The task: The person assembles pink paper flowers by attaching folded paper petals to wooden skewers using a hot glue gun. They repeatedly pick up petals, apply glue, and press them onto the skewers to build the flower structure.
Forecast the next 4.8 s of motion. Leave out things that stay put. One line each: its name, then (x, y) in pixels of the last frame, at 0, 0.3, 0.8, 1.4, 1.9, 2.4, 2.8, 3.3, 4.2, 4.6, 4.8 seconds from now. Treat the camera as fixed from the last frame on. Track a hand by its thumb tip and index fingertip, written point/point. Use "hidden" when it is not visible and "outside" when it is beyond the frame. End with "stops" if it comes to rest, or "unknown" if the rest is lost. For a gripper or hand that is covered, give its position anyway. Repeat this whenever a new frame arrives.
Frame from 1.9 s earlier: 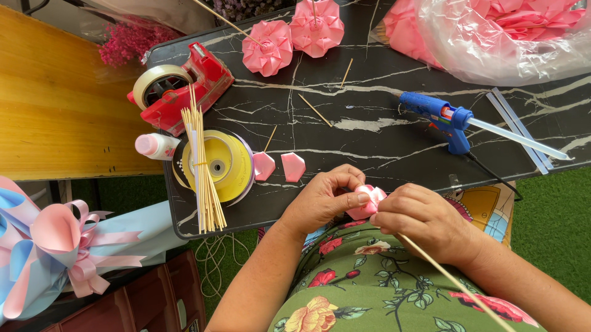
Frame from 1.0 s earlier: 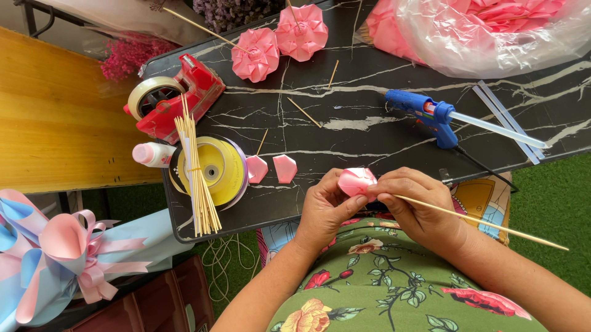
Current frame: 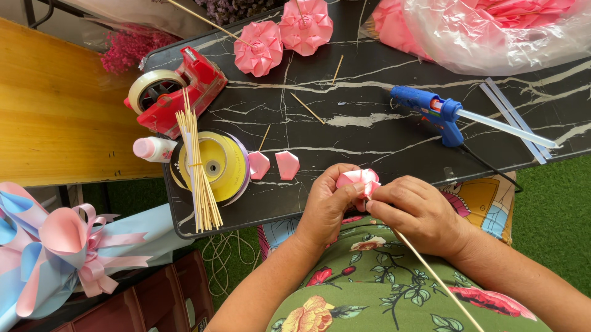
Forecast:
pink flower on a wooden skewer: (361, 184) (361, 180) (369, 185) (364, 175) (362, 166) (370, 118) stops
blue hot glue gun: (430, 108) (430, 108) (430, 108) (430, 108) (430, 108) (430, 108) (429, 111) (446, 118) (416, 122) (424, 113) (428, 107)
folded pink petal: (287, 165) (287, 165) (287, 165) (287, 165) (293, 171) (311, 127) (347, 74) (343, 72) (351, 80) stops
left hand: (363, 184)/(359, 179) (358, 191)/(343, 160) (367, 194)/(369, 183) (306, 166)/(309, 161) (288, 166)/(292, 163) (316, 135)/(309, 109) (338, 79)/(349, 62) (339, 84)/(346, 61) (345, 96)/(358, 70) stops
right hand: (379, 211)/(365, 209) (385, 203)/(374, 196) (387, 206)/(375, 198) (384, 184)/(380, 177) (392, 184)/(393, 142) (465, 152)/(473, 122) (426, 135)/(452, 97) (442, 140)/(451, 118) (420, 143)/(422, 122) (425, 132)/(422, 125) (427, 128)/(425, 119)

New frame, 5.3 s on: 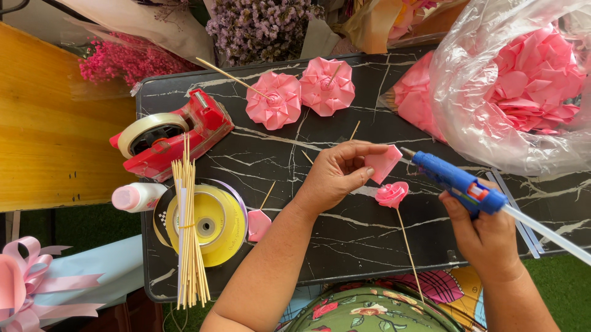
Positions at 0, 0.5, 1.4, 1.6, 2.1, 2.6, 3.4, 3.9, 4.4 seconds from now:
pink flower on a wooden skewer: (392, 195) (392, 195) (402, 202) (398, 220) (385, 265) (384, 269) (385, 270) (389, 272) (379, 276)
folded pink petal: (383, 163) (362, 139) (361, 142) (360, 170) (370, 262) (380, 272) hidden hidden hidden
left hand: (373, 171)/(387, 151) (357, 151)/(355, 129) (351, 150)/(352, 134) (350, 177)/(343, 146) (350, 262)/(366, 274) (350, 272)/(374, 281) (382, 285)/(379, 266) (386, 279)/(385, 270) (373, 277)/(362, 259)
right hand: (452, 199)/(451, 191) (451, 209)/(488, 185) (439, 228)/(434, 224) (436, 235)/(432, 232) (422, 271)/(410, 262) (421, 281)/(408, 272) (424, 310)/(398, 297) (406, 323)/(397, 309) (421, 325)/(400, 311)

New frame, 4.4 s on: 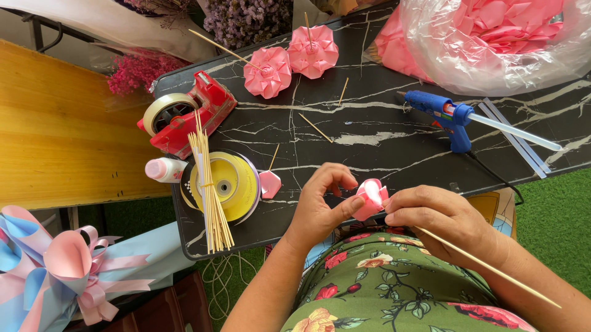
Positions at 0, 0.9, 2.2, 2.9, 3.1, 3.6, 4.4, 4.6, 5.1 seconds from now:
pink flower on a wooden skewer: (370, 198) (373, 196) (366, 185) (371, 183) (365, 181) stops
blue hot glue gun: (441, 111) (441, 111) (441, 111) (441, 111) (441, 111) (441, 111) (418, 145) (409, 146) (406, 148)
folded pink petal: (270, 184) (270, 184) (270, 184) (282, 172) (285, 169) (295, 158) (350, 120) (358, 119) (358, 122)
left hand: (363, 198)/(354, 188) (366, 196)/(363, 193) (379, 197)/(375, 190) (290, 181)/(294, 167) (269, 184)/(275, 170) (295, 158)/(298, 156) (342, 127)/(347, 114) (352, 127)/(354, 112) (350, 131)/(352, 118)
right hand: (407, 226)/(389, 221) (401, 224)/(385, 216) (403, 195)/(391, 192) (390, 182)/(385, 180) (378, 178)/(378, 178) (449, 163)/(456, 160) (420, 164)/(413, 151) (410, 161)/(411, 147) (410, 161)/(413, 148)

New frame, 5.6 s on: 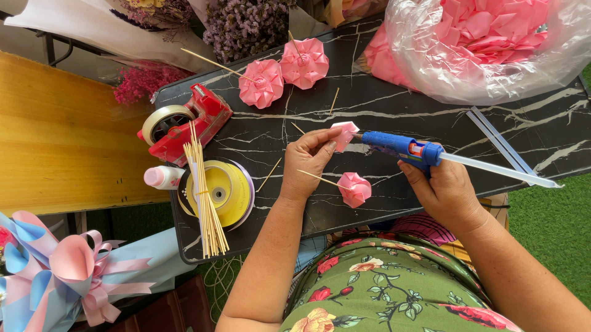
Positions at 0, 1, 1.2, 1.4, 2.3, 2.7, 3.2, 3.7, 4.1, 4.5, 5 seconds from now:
pink flower on a wooden skewer: (354, 189) (354, 189) (354, 189) (353, 190) (353, 198) stops
blue hot glue gun: (404, 149) (410, 137) stops
folded pink petal: (344, 135) (269, 128) (243, 135) (251, 145) (326, 206) (342, 204) hidden hidden hidden hidden hidden
left hand: (337, 142)/(339, 129) (271, 140)/(256, 123) (247, 143)/(232, 132) (250, 150)/(240, 142) (322, 213)/(317, 209) (338, 214)/(338, 212) (347, 215)/(339, 217) (350, 213)/(338, 216) (352, 210)/(346, 203) (354, 209)/(349, 199) (355, 210)/(350, 196)
right hand: (408, 165)/(416, 160) (424, 157)/(445, 136) (387, 189)/(389, 174) (351, 197)/(347, 173) (365, 189)/(362, 186) (364, 192)/(361, 191) (365, 193)/(359, 191) (362, 197)/(357, 195) stops

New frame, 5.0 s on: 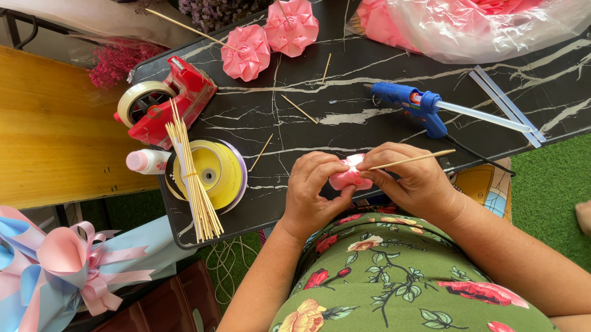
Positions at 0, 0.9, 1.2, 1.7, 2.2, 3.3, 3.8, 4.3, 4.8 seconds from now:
pink flower on a wooden skewer: (352, 173) (347, 172) (348, 163) (346, 163) (346, 164) (347, 167) (347, 165) (347, 175) (361, 161)
left hand: (354, 183)/(348, 169) (343, 164)/(338, 169) (334, 162)/(333, 157) (358, 179)/(347, 166) (361, 177)/(353, 166) (364, 184)/(352, 173) (361, 189)/(350, 170) (343, 173)/(339, 176) (272, 119)/(276, 117)
right hand: (364, 169)/(358, 169) (363, 175)/(358, 177) (363, 160)/(360, 159) (360, 157)/(360, 156) (366, 159)/(362, 159) (364, 167)/(362, 165) (365, 169)/(359, 165) (363, 189)/(355, 191) (368, 161)/(368, 157)

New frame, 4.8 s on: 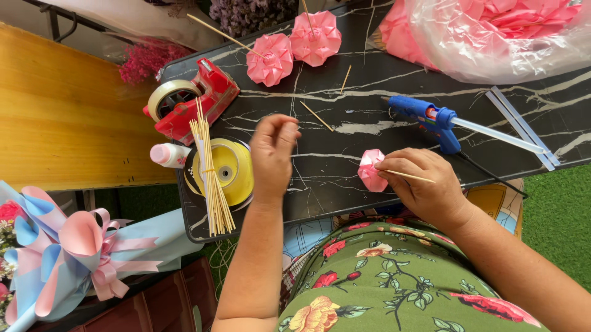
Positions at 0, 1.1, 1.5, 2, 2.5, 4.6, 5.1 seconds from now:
bunch of folded pink petals: hidden hidden outside outside (288, 124) (295, 140) (295, 140)
left hand: (292, 124)/(295, 122) (335, 172)/(336, 171) (337, 170)/(339, 170) (336, 171)/(339, 170) (335, 172)/(335, 170) (258, 137)/(264, 131) (327, 137)/(322, 118)
right hand: (381, 170)/(381, 166) (494, 44)/outside (532, 12)/outside outside (305, 121)/(281, 114) (541, 151)/(530, 146) (422, 147)/(430, 128)

